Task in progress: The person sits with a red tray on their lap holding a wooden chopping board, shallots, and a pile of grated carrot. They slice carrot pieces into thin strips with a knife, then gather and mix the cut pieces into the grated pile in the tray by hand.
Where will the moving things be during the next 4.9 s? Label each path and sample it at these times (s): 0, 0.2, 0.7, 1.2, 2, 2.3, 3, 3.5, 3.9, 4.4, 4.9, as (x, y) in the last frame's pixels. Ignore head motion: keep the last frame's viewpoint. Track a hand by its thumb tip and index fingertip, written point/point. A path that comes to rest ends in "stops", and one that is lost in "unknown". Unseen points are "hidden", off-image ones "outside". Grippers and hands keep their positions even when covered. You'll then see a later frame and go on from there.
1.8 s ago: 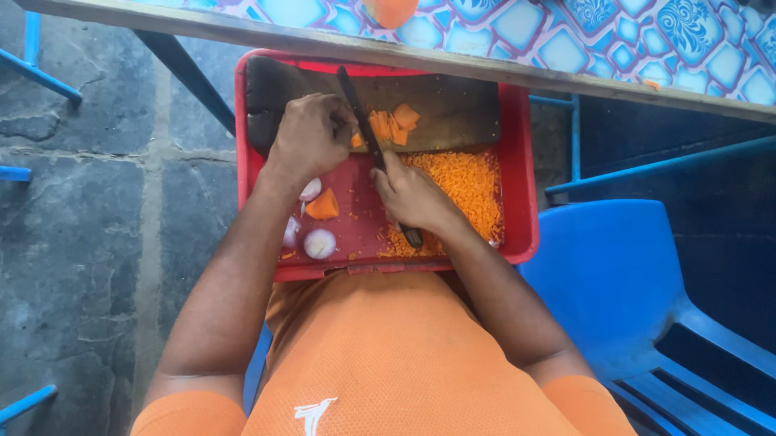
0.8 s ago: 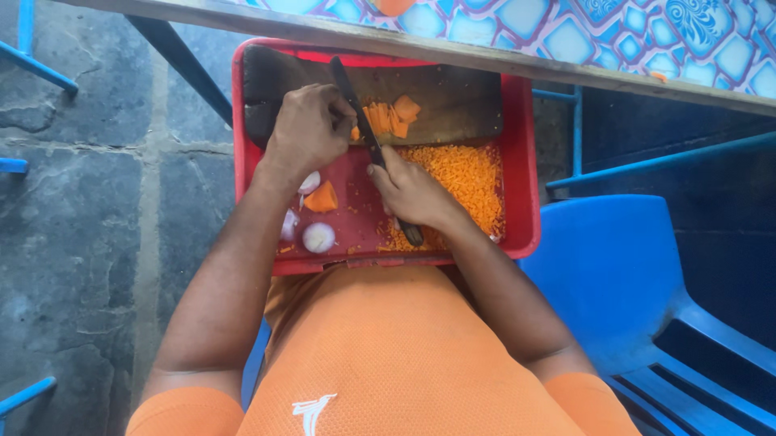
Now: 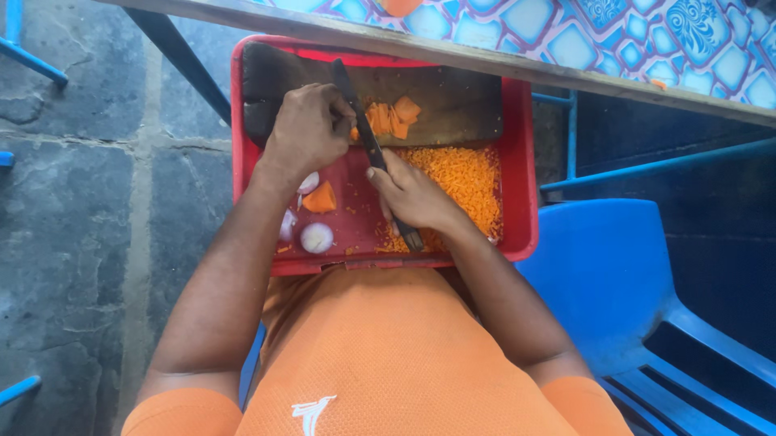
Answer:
black-handled knife: (373, 148) (371, 150) (357, 141) (380, 139) (368, 140) (375, 154) (387, 145) (437, 157) (442, 154) stops
flat carrot slices: (405, 113) (405, 113) (405, 113) (405, 113) (405, 113) (405, 113) (405, 113) (406, 113) (408, 85) (328, 110) (316, 106)
left hand: (352, 110)/(349, 109) (350, 112)/(347, 110) (350, 105)/(346, 106) (352, 116)/(354, 102) (364, 109)/(328, 90) (362, 96)/(323, 89) (345, 83)/(322, 83) (407, 129)/(393, 100) (411, 95)/(412, 88) (342, 115)/(340, 83) (402, 117)/(404, 112)
right hand: (370, 170)/(373, 173) (369, 172)/(370, 170) (350, 161)/(364, 148) (372, 169)/(381, 156) (372, 174)/(391, 123) (370, 185)/(386, 140) (386, 169)/(386, 143) (427, 177)/(441, 142) (430, 173)/(445, 140) (426, 173)/(428, 147) (429, 174)/(433, 147)

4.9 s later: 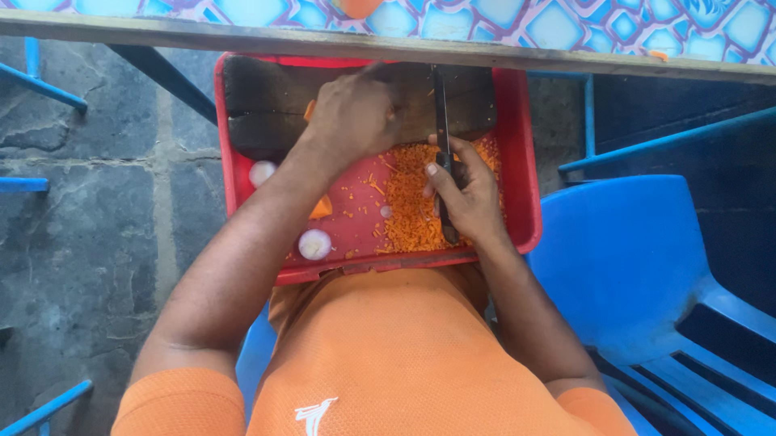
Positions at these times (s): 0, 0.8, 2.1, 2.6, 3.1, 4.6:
black-handled knife: (444, 145) (392, 148) (355, 151) (349, 154) (356, 152) (363, 156)
flat carrot slices: (310, 110) hidden (322, 122) (319, 123) (321, 123) (333, 128)
left hand: (397, 112)/(399, 107) (340, 137)/(344, 114) (319, 130)/(318, 101) (314, 130)/(315, 106) (298, 111)/(298, 101) (333, 138)/(333, 114)
right hand: (429, 168)/(433, 140) (385, 172)/(381, 159) (353, 186)/(362, 187) (349, 190)/(359, 192) (352, 185)/(363, 187) (368, 192)/(379, 178)

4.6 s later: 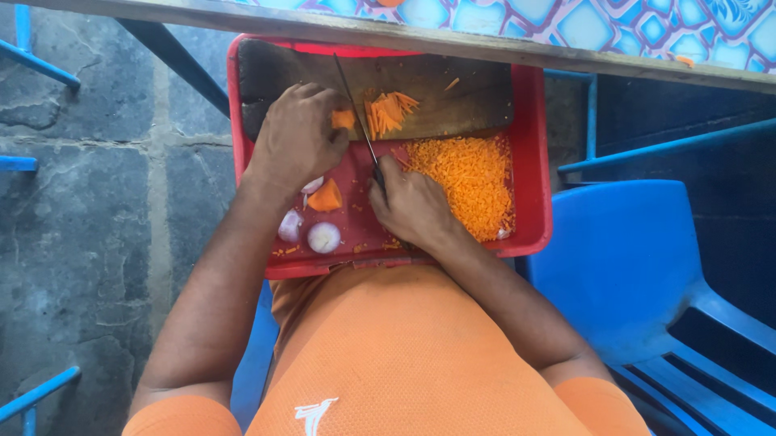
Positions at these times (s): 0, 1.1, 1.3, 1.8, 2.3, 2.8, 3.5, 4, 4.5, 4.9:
left hand: (341, 129)/(342, 105) (346, 130)/(347, 106) (344, 121)/(345, 112) (343, 110)/(346, 110) stops
right hand: (373, 185)/(385, 172) (376, 183)/(389, 173) (376, 182)/(390, 171) (383, 181)/(392, 163) (378, 181)/(393, 168) (378, 175)/(392, 161) (380, 169)/(394, 156) (377, 179)/(390, 164) (370, 179)/(385, 164) (373, 169)/(386, 153)

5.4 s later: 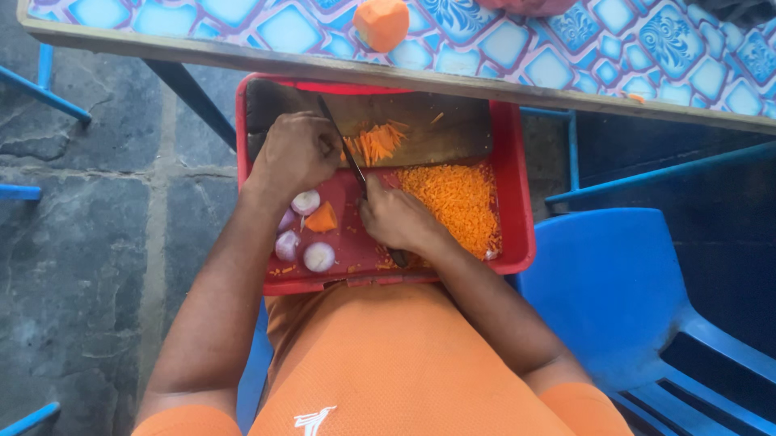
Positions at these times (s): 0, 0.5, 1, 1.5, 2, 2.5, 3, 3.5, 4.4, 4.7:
left hand: (337, 146)/(340, 144) (337, 142)/(338, 143) (336, 145)/(336, 146) (337, 146)/(336, 145) (333, 147)/(335, 145) (333, 149)/(333, 143) (336, 149)/(335, 145) (333, 146)/(335, 144) (343, 135)/(323, 114) (345, 133)/(317, 112)
right hand: (361, 202)/(374, 190) (362, 205)/(374, 189) (362, 207)/(375, 192) (363, 208)/(376, 196) (361, 204)/(376, 191) (361, 197)/(375, 185) (362, 207)/(374, 194) (359, 204)/(371, 191) (368, 200)/(385, 158) (368, 198)/(375, 155)

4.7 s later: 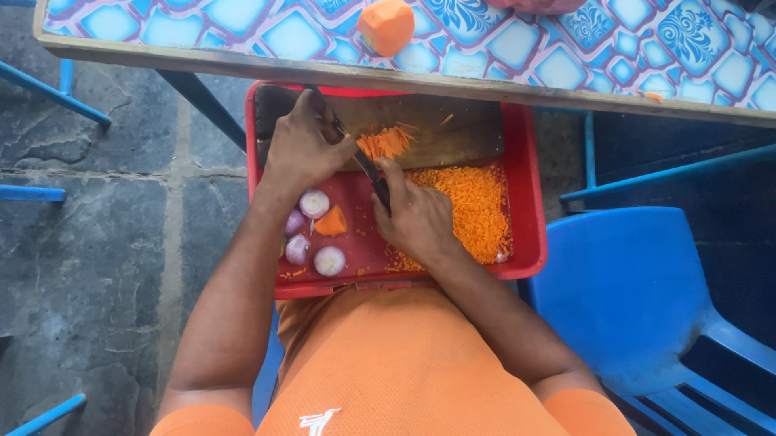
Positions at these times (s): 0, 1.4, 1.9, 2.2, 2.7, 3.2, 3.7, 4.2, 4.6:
black-handled knife: (370, 170) (361, 175) (459, 190) (459, 189) (450, 189) (414, 181) (394, 185) (402, 185) (399, 181)
bunch of thin carrot strips: (384, 144) (384, 144) (382, 144) (382, 148) (382, 153) (374, 142) (365, 145) stops
left hand: (354, 135)/(326, 114) (357, 113)/(316, 79) (400, 168)/(390, 108) (416, 202)/(457, 124) (388, 187)/(409, 136) (394, 155)/(368, 113) (374, 166)/(362, 123) (377, 161)/(365, 120) (375, 163)/(373, 121)
right hand: (377, 199)/(384, 156) (370, 207)/(378, 165) (441, 206)/(467, 167) (443, 208)/(469, 170) (435, 207)/(455, 174) (409, 198)/(418, 182) (388, 208)/(394, 192) (398, 210)/(402, 198) (395, 206)/(403, 203)

